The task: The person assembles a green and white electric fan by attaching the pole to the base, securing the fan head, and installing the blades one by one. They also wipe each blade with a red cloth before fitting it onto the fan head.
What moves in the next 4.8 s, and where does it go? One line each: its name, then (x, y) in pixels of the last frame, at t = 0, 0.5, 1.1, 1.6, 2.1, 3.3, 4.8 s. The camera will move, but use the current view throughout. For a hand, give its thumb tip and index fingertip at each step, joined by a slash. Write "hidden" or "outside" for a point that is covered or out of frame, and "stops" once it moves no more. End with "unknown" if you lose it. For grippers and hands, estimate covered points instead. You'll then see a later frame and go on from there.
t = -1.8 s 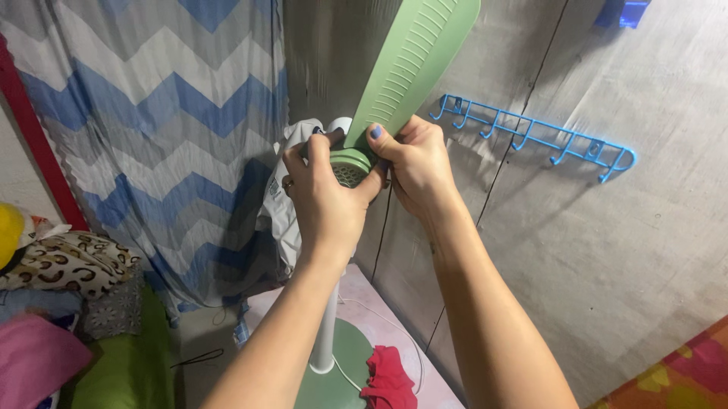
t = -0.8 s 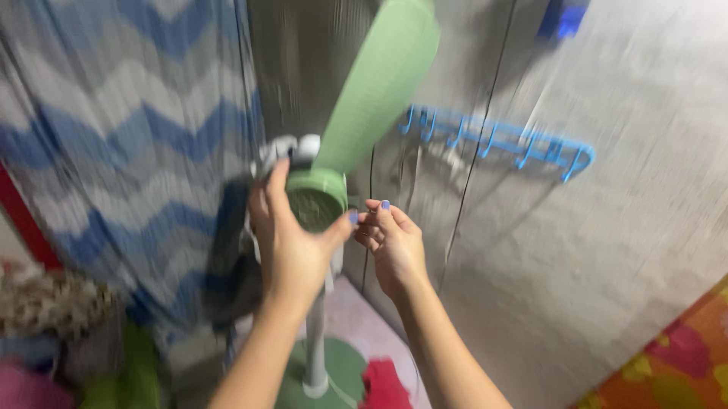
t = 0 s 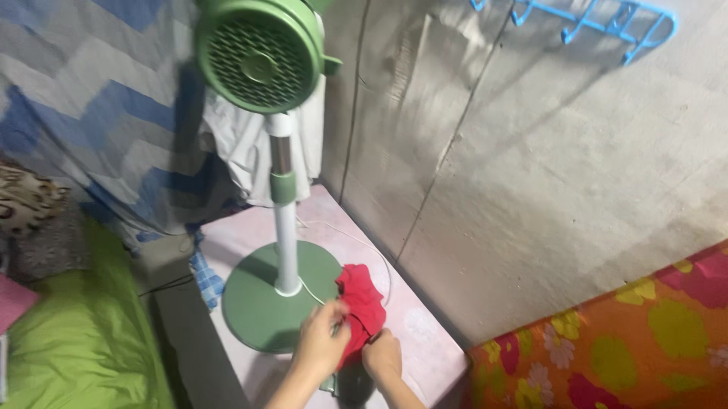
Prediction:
green fan blade: (348, 384) (348, 384) (353, 351) (353, 353) (340, 344) (328, 314) (326, 305)
red cloth: (359, 307) (374, 293) (402, 273) (405, 283) (403, 287) (376, 315) (392, 318)
left hand: (346, 324)/(344, 310) (341, 393)/(328, 356) (339, 384)/(324, 355) (334, 368)/(325, 367) (337, 375)/(325, 349) (337, 362)/(338, 336) (336, 350)/(337, 329)
right hand: (372, 344)/(375, 342) (354, 353)/(375, 310) (401, 317)/(403, 303) (384, 343)/(396, 313) (382, 322)/(385, 312) (355, 339)/(344, 320) (342, 338)/(336, 328)

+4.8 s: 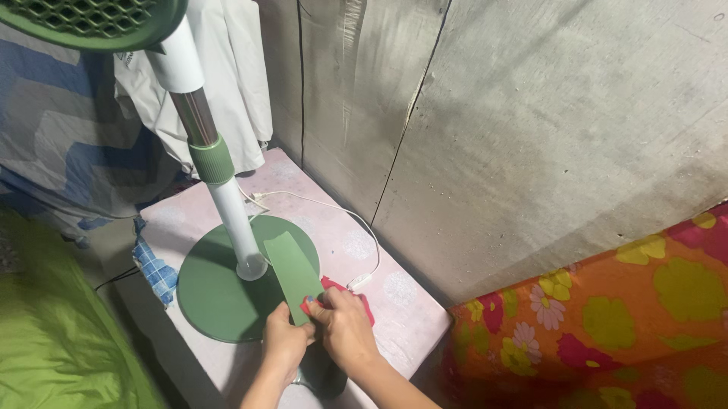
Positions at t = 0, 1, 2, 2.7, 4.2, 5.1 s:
green fan blade: (296, 279) (295, 283) (316, 298) (314, 275) hidden hidden
round green fan hub: (89, 20) (89, 20) (89, 20) (89, 20) outside outside
left hand: (313, 326)/(312, 303) (315, 330)/(311, 305) (317, 339)/(317, 314) (301, 269)/(299, 250) outside (169, 21)/outside
right hand: (315, 314)/(307, 304) (330, 333)/(309, 321) (351, 320)/(365, 273) (338, 278)/(333, 272) unknown

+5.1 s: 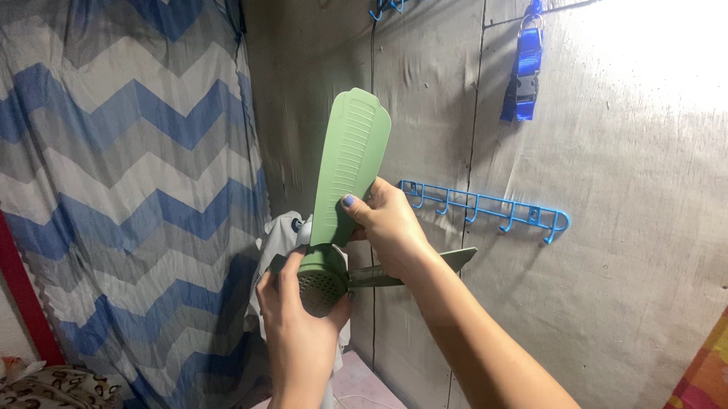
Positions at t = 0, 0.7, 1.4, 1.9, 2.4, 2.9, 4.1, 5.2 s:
round green fan hub: (320, 281) (320, 280) (317, 276) (315, 274) (314, 278) (301, 301) stops
left hand: (345, 299)/(298, 251) (348, 295)/(296, 249) (349, 285)/(298, 253) (346, 289)/(297, 251) (347, 286)/(297, 256) (339, 327)/(257, 262) outside outside
right hand: (345, 194)/(337, 185) (342, 202)/(337, 192) (332, 221)/(328, 209) (328, 221)/(326, 211) (325, 225)/(321, 214) (432, 221)/(452, 193) outside outside

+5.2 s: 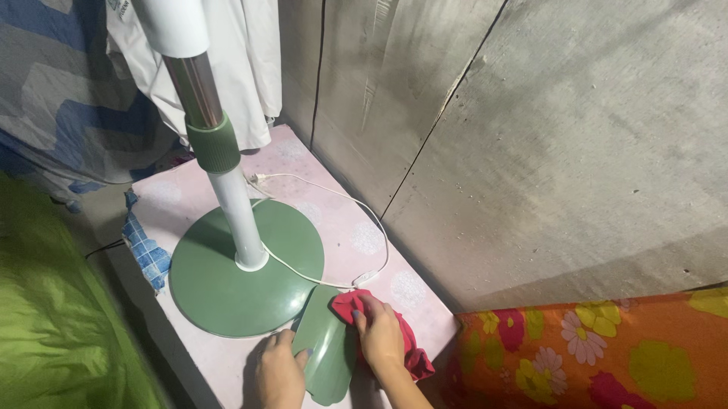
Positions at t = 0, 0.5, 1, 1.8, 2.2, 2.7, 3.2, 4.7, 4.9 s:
green fan blade: (325, 344) (317, 323) (324, 321) (324, 332) (324, 333) (333, 347) (334, 349) (331, 342) (329, 342)
red cloth: (381, 327) (374, 331) (369, 339) (354, 352) (357, 350) (362, 356) (362, 359) (359, 360) (356, 356)
left hand: (307, 353)/(293, 336) (307, 340)/(298, 315) (321, 340)/(314, 307) (311, 311)/(317, 291) (311, 308)/(317, 289) (327, 317)/(333, 299) (327, 322)/(332, 298) (321, 322)/(323, 299) (320, 320)/(324, 297)
right hand: (358, 315)/(364, 299) (386, 290)/(387, 307) (393, 271)/(380, 275) (341, 289)/(361, 271) (354, 294)/(361, 271) (360, 286)/(364, 278) (359, 288)/(363, 281) (348, 293)/(356, 282) (348, 290)/(355, 279)

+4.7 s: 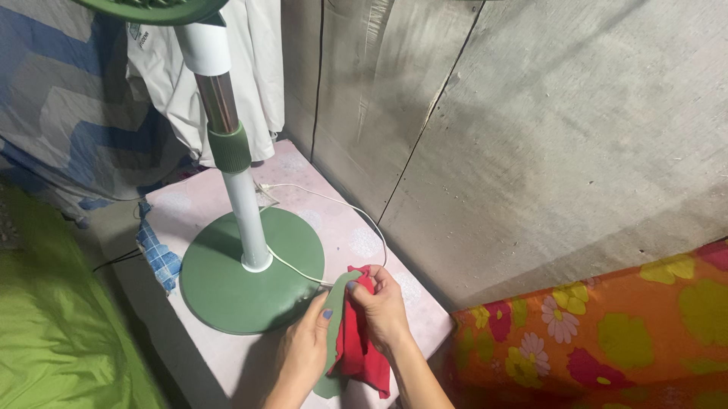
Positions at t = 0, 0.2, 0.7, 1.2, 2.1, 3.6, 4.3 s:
green fan blade: (336, 325) (334, 324) (331, 324) (332, 324) (330, 323) (321, 328) (316, 324)
red cloth: (361, 337) (358, 334) (358, 337) (359, 336) (356, 336) (352, 337) (355, 312)
left hand: (326, 311)/(327, 292) (325, 309)/(328, 290) (324, 309)/(325, 291) (322, 312)/(325, 293) (321, 310)/(323, 293) (306, 304)/(305, 291) (294, 304)/(300, 292)
right hand: (350, 284)/(357, 275) (350, 281)/(355, 273) (345, 284)/(354, 275) (343, 290)/(353, 277) (339, 292)/(352, 276) (344, 294)/(350, 274) (372, 266)/(368, 262)

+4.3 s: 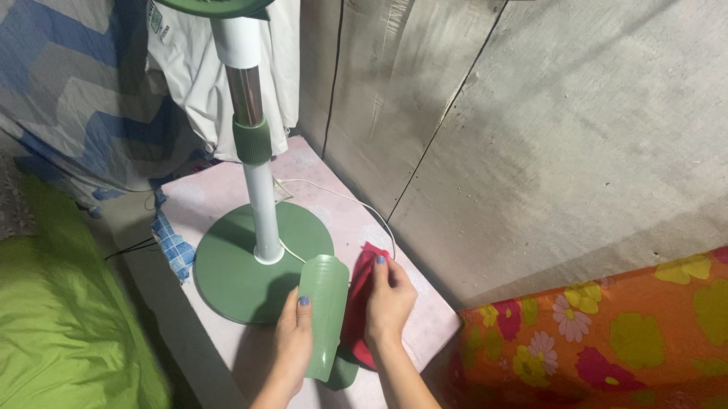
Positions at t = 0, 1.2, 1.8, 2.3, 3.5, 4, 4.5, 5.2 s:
green fan blade: (323, 316) (335, 313) (334, 314) (322, 322) (329, 329) (320, 330) stops
red cloth: (362, 304) (362, 328) (363, 329) (355, 296) (360, 326) (357, 320) (329, 316) (326, 327)
left hand: (303, 296)/(308, 284) (319, 310)/(319, 290) (317, 306)/(316, 289) (311, 303)/(310, 288) (316, 305)/(314, 289) (301, 304)/(321, 304) (300, 305)/(317, 305) (300, 306)/(302, 298)
right hand: (380, 260)/(376, 256) (356, 277)/(357, 280) (355, 279)/(353, 275) (326, 295)/(330, 282) (334, 293)/(338, 275) (360, 267)/(357, 266) (317, 303)/(328, 293) (319, 306)/(333, 306)

